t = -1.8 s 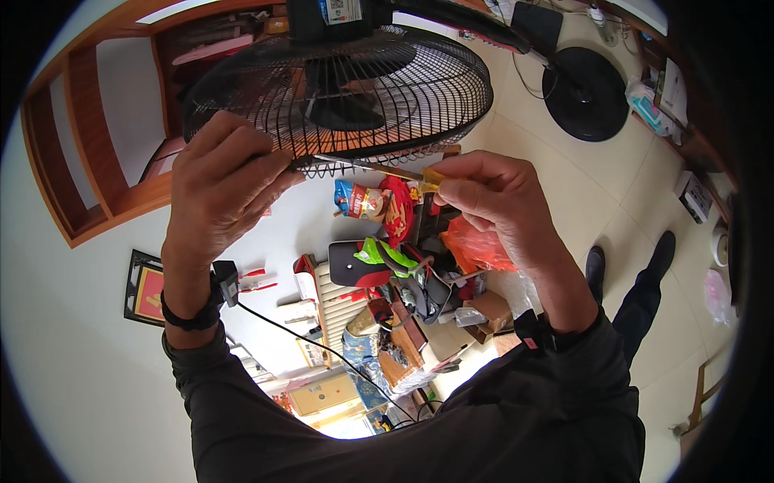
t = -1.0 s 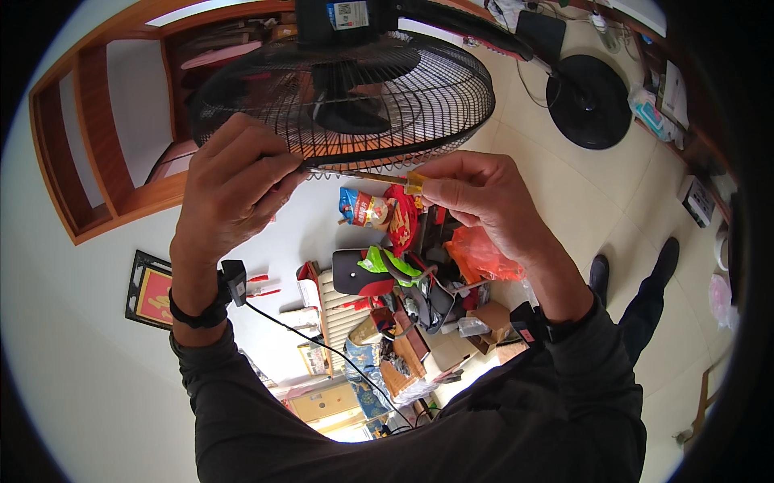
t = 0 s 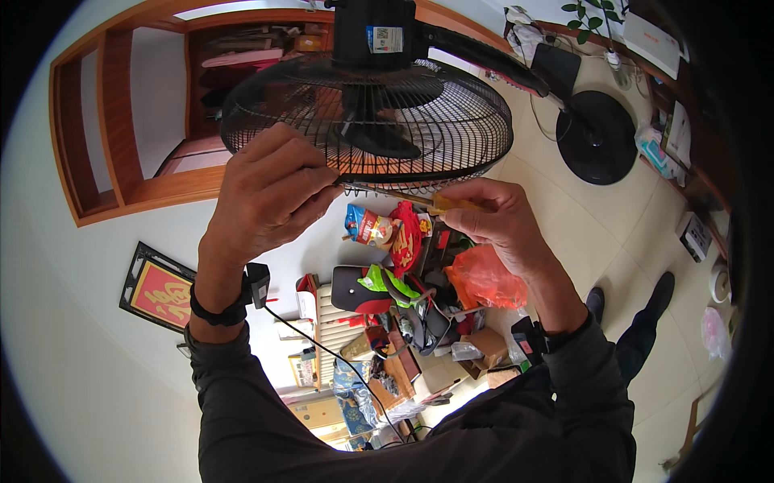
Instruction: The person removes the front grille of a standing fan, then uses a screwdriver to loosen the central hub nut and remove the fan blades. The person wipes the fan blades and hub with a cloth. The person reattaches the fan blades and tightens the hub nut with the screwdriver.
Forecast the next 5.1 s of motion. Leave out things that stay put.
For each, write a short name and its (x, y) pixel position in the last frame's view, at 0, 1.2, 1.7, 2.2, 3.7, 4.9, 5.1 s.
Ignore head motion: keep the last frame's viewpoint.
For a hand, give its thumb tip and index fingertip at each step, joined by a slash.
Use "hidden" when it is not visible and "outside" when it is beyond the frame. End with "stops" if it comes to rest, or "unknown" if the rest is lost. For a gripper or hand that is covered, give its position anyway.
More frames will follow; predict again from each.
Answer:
yellow-handled screwdriver: (433, 203) (436, 203) (437, 202) (435, 195) (439, 190) stops
right hand: (447, 214)/(437, 198) (457, 205)/(446, 202) (450, 212)/(446, 179) (447, 213)/(446, 180) (454, 201)/(447, 187) (458, 208)/(455, 187) (456, 202)/(449, 174)

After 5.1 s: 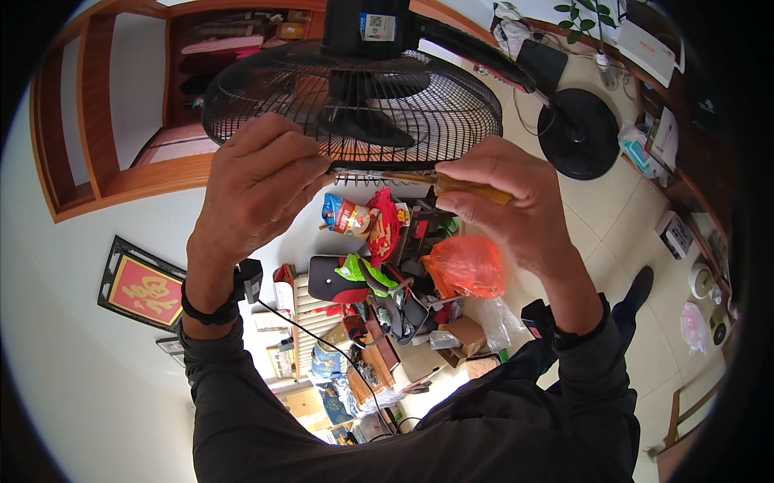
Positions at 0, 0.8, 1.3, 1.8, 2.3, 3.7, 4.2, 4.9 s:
right hand: (450, 197)/(444, 168) (444, 197)/(437, 176) (449, 183)/(445, 185) (457, 187)/(451, 157) (450, 189)/(444, 158) (441, 199)/(442, 167) (442, 203)/(444, 171) (454, 205)/(449, 166)

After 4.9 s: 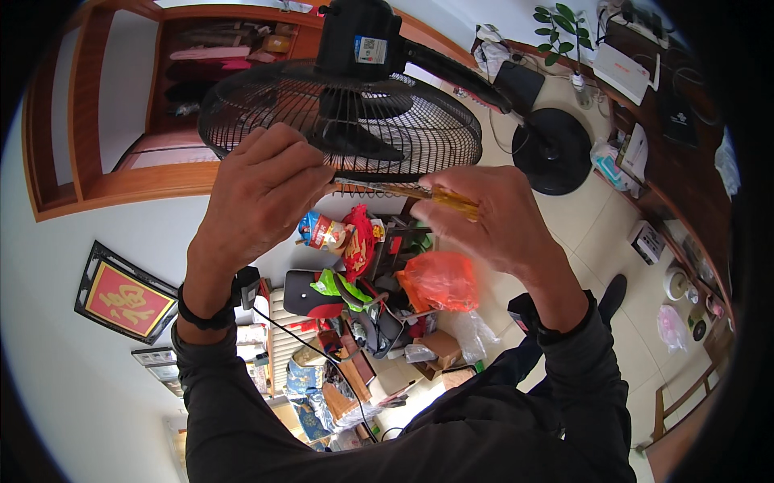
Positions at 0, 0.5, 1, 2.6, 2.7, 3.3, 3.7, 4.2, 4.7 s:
yellow-handled screwdriver: (423, 193) (424, 193) (425, 198) (426, 194) (427, 194) (415, 202) (417, 201) (419, 196) (666, 196)
black standing fan: (342, 124) (342, 126) (341, 126) (356, 131) (354, 131) (352, 139) (353, 130) (360, 124) (359, 122)
right hand: (433, 217)/(430, 181) (437, 204)/(434, 181) (440, 190)/(438, 187) (442, 185)/(439, 184) (439, 187)/(439, 181) (426, 205)/(426, 200) (421, 203)/(419, 198) (419, 214)/(417, 183) (661, 208)/(668, 200)

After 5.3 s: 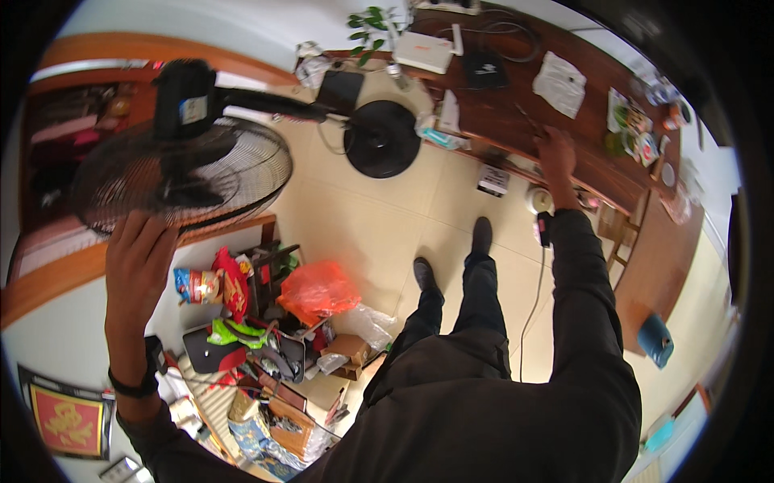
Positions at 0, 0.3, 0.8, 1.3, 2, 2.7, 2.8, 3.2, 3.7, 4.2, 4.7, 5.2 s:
black standing fan: (184, 176) (165, 191) (148, 204) (136, 211) (137, 195) (195, 139) (201, 136) (205, 125) (199, 130) (200, 135) (187, 137) (185, 136)
dark red cloth: hidden hidden hidden hidden (172, 219) (210, 168) (215, 160) (213, 150) (213, 150) (208, 153) (214, 155) (219, 150)
left hand: (170, 245)/(169, 232) (174, 242)/(171, 229) (180, 227)/(171, 225) (164, 230)/(156, 232) (141, 202)/(159, 190) (177, 148)/(203, 138) (185, 140)/(208, 132) (188, 125)/(214, 124) (188, 125)/(214, 123) (188, 124)/(208, 123) (191, 127)/(211, 122) (196, 125)/(219, 120)
right hand: (538, 138)/(546, 129) (489, 138)/(493, 124) (206, 222)/(198, 204) (205, 210)/(194, 204) (202, 209)/(197, 196) (217, 204)/(213, 194) (220, 201)/(218, 192) (231, 200)/(237, 181) (209, 218)/(206, 203) (215, 215)/(217, 208) (148, 221)/(142, 201) (130, 206)/(123, 203)

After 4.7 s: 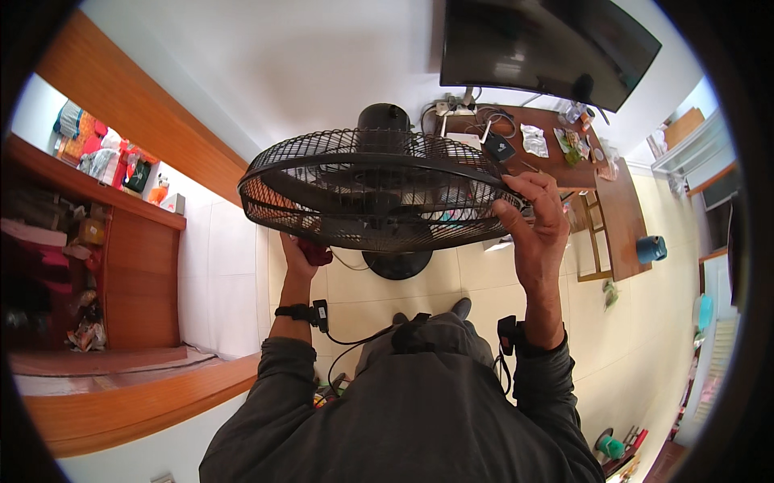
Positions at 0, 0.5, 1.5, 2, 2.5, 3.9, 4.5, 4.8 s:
dark red cloth: (316, 251) (317, 248) (325, 248) (351, 251) (373, 253) (379, 248) (378, 246) (388, 251)
left hand: (282, 220)/(310, 214) (282, 220)/(313, 213) (294, 221)/(320, 216) (322, 223)/(343, 220) (343, 228)/(363, 217) (341, 232)/(364, 217) (340, 232)/(364, 217) (352, 225)/(374, 216)
right hand: (495, 208)/(505, 180) (475, 192)/(488, 178) (471, 219)/(492, 180) (481, 217)/(506, 186) (476, 207)/(477, 163) (376, 197)/(379, 162) (266, 191)/(273, 176) (298, 203)/(294, 174)

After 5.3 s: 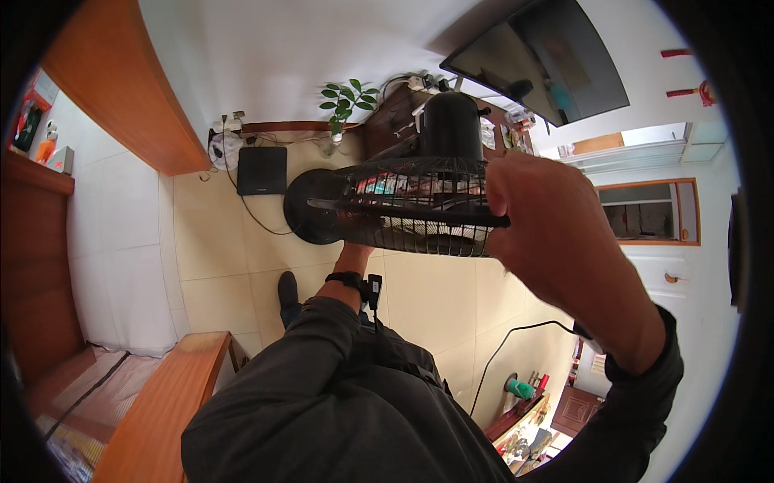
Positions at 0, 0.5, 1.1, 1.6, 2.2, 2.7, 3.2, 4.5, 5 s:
black standing fan: (435, 205) (446, 221) (437, 199) (444, 196) (432, 178) (435, 180) (433, 184) (433, 191) (428, 183)
dark red cloth: hidden hidden hidden (350, 209) (341, 215) (343, 215) (340, 217) (353, 222) (368, 225)
left hand: (337, 197)/(355, 183) (333, 206)/(353, 194) (330, 200)/(352, 192) (331, 197)/(357, 192) (317, 192)/(342, 183) (320, 196)/(341, 181) (316, 191)/(340, 181) (323, 194)/(347, 187) (330, 195)/(354, 184)
right hand: (510, 222)/(512, 205) (494, 275)/(498, 237) (493, 247)/(503, 210) (565, 231)/(579, 206) (567, 224)/(580, 213) (576, 223)/(577, 212) (585, 242)/(578, 230) (530, 259)/(574, 232) (496, 235)/(544, 212)

